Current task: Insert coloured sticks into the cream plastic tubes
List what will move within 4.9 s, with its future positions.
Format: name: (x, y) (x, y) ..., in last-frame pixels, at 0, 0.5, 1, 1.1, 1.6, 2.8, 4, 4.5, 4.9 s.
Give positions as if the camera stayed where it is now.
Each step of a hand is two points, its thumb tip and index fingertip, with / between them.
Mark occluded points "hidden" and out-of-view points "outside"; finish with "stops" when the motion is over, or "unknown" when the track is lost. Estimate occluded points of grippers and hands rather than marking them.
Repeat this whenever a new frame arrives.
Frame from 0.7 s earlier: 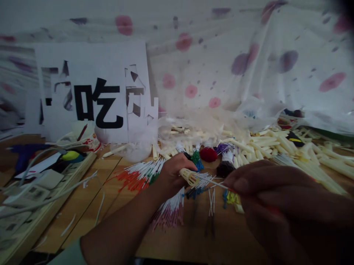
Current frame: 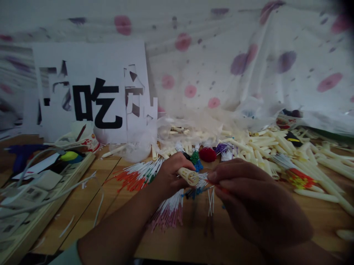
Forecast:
cream slotted plastic tube: (188, 175) (186, 162) (186, 158) (181, 155) (131, 132) (161, 152) (174, 155) (179, 166) (182, 170)
orange-tipped stick: (213, 185) (194, 164) hidden hidden hidden hidden hidden hidden hidden
green-tipped stick: hidden hidden hidden hidden hidden (192, 154) (184, 155) (216, 182) (194, 176)
left hand: (198, 181)/(195, 173) (186, 168)/(187, 161) (185, 163)/(183, 155) (180, 159)/(177, 152) (140, 132)/(139, 136) (170, 163)/(169, 163) (187, 162)/(186, 164) (186, 163)/(188, 162) (190, 167)/(188, 165)
right hand: (215, 188)/(212, 188) (203, 166)/(201, 166) (200, 160)/(195, 161) (199, 162)/(191, 158) (158, 175)/(158, 177) (197, 147)/(201, 147) (189, 157)/(188, 156) (229, 197)/(226, 196) (198, 180)/(193, 179)

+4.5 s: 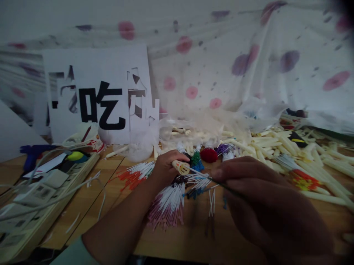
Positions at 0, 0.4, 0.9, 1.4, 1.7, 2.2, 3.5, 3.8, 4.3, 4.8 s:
cream slotted plastic tube: (180, 166) (183, 170) (182, 160) (181, 156) (160, 144) (158, 143) (173, 159) (179, 166) (180, 163) (182, 157)
green-tipped stick: (213, 180) (194, 175) (188, 161) hidden hidden hidden hidden hidden hidden hidden
dark-tipped stick: hidden hidden hidden hidden hidden hidden (205, 162) (197, 170) (192, 167) (189, 159)
left hand: (187, 163)/(189, 162) (191, 167)/(189, 166) (180, 164)/(184, 156) (180, 160)/(179, 155) (168, 145)/(164, 149) (166, 145)/(163, 150) (183, 158)/(182, 159) (187, 163)/(187, 166) (188, 167)/(185, 163) (181, 161)/(183, 156)
right hand: (226, 195)/(222, 193) (197, 179)/(192, 178) (196, 163)/(194, 164) (193, 159)/(187, 159) (181, 167)/(177, 170) (174, 178)/(175, 179) (227, 167)/(228, 162) (209, 181)/(207, 179) (199, 173)/(195, 169) (195, 159)/(193, 161)

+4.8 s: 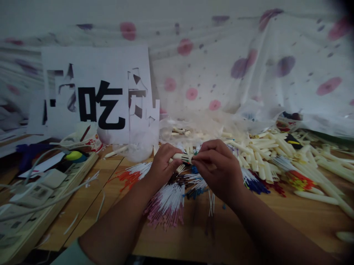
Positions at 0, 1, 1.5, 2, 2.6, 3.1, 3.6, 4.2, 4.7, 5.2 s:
cream slotted plastic tube: (183, 158) (161, 141) (161, 142) (163, 147) (167, 152) (170, 157) (180, 165) (183, 167) (182, 159) (183, 156)
brown-tipped stick: hidden hidden hidden (182, 154) (183, 168) (186, 173) (206, 170) (198, 171) (190, 161) hidden
left hand: (182, 161)/(184, 156) (170, 146)/(167, 148) (170, 146)/(167, 148) (178, 152)/(177, 152) (184, 159)/(184, 162) (189, 166)/(189, 169) (188, 162)/(188, 165) (188, 165)/(189, 167) (180, 161)/(185, 154) (182, 160)/(181, 154)
right hand: (196, 159)/(194, 161) (170, 189)/(170, 191) (167, 187)/(167, 189) (181, 162)/(184, 164) (190, 155)/(184, 150) (192, 164)/(193, 163) (215, 179)/(222, 180) (202, 176)/(204, 176) (196, 160)/(191, 160) (196, 158)/(195, 160)

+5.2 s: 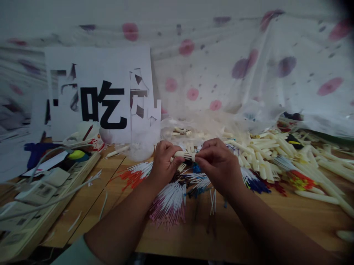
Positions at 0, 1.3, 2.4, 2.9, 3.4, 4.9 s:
cream slotted plastic tube: (185, 155) (174, 148) (177, 155) (182, 160) (182, 160) (193, 162)
left hand: (184, 158)/(183, 153) (181, 151)/(178, 152) (188, 157)/(181, 162) (197, 165)/(198, 164) (198, 166)/(196, 170) (191, 164)/(194, 156)
right hand: (198, 156)/(197, 158) (202, 156)/(200, 157) (215, 184)/(214, 187) (205, 164)/(207, 164) (202, 160)/(200, 154) (209, 168)/(208, 167)

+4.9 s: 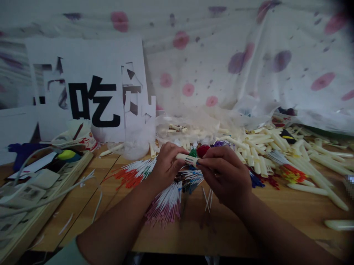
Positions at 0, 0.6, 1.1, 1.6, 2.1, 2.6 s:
left hand: (184, 162)/(189, 154) (187, 160)/(184, 152) (188, 159)/(182, 151) (188, 158)/(181, 150) stops
right hand: (203, 165)/(201, 165) (201, 159)/(196, 159) (199, 157)/(199, 159) (198, 156)/(199, 159) stops

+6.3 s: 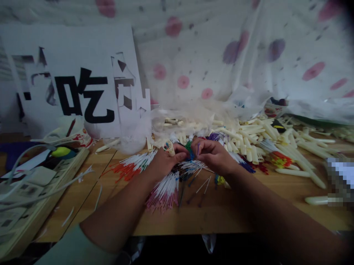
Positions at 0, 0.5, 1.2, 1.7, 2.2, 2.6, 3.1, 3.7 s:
cream slotted plastic tube: (170, 149) (174, 151) (170, 149) (177, 154) (182, 154) (183, 149) (183, 148) (181, 149)
grey-purple-tipped stick: (198, 152) (192, 153) (187, 149) (207, 156) (197, 156) (191, 151) hidden hidden
left hand: (188, 153)/(187, 154) (193, 159)/(190, 162) (191, 157)/(190, 162) (186, 151)/(183, 156) (192, 156)/(185, 154) (182, 151)/(183, 146) (183, 151)/(181, 146) (189, 153)/(180, 155)
right hand: (197, 158)/(200, 156) (194, 151)/(196, 150) (192, 151)/(188, 147) (224, 167)/(230, 158) (203, 164)/(202, 159) (197, 154)/(195, 152) (196, 150)/(196, 152) (236, 154)/(234, 155)

